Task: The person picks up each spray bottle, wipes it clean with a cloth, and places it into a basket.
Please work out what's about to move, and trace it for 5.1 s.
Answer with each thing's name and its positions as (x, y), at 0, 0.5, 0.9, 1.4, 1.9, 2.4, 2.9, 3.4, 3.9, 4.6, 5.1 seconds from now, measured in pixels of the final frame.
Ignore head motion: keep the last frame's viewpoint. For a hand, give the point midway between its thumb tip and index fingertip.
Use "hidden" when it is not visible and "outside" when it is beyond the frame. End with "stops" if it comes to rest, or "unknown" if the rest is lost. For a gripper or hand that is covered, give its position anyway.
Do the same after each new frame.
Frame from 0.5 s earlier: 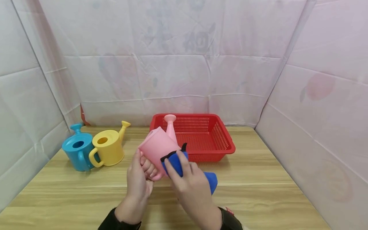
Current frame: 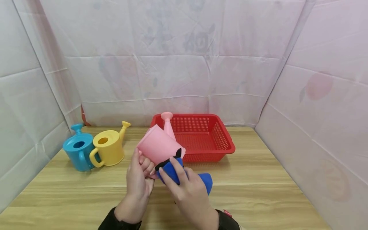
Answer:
pink watering can: (160, 146) (163, 153) (167, 153) (168, 155) (165, 152) (172, 151) (167, 150) (164, 146) (165, 147) (160, 155) (163, 165)
blue cloth with black trim: (174, 172) (192, 165) (195, 172) (197, 173) (183, 164) (177, 173) (178, 176) (176, 164) (176, 166) (177, 181) (193, 167)
left hand: (142, 155) (143, 159) (147, 156) (149, 159) (154, 161) (163, 156) (152, 158) (159, 161) (159, 161) (141, 160) (141, 167)
right hand: (168, 177) (192, 152) (195, 153) (196, 155) (177, 167) (167, 178) (171, 182) (170, 170) (170, 172) (172, 187) (188, 163)

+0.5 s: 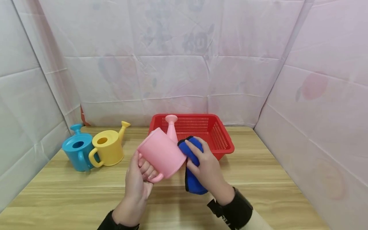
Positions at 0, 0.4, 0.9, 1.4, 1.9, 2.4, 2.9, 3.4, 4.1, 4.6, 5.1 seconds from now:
pink watering can: (162, 153) (166, 153) (167, 155) (164, 152) (171, 150) (166, 150) (163, 145) (164, 147) (159, 154) (162, 165) (168, 170)
blue cloth with black trim: (191, 165) (194, 172) (196, 173) (182, 164) (176, 173) (177, 175) (175, 164) (175, 166) (176, 181) (192, 166) (195, 154)
left hand: (142, 159) (146, 156) (148, 159) (153, 161) (162, 156) (151, 157) (158, 161) (159, 161) (140, 160) (140, 167) (145, 171)
right hand: (191, 152) (194, 152) (195, 155) (176, 167) (166, 177) (170, 181) (170, 169) (169, 172) (171, 187) (187, 162) (194, 153)

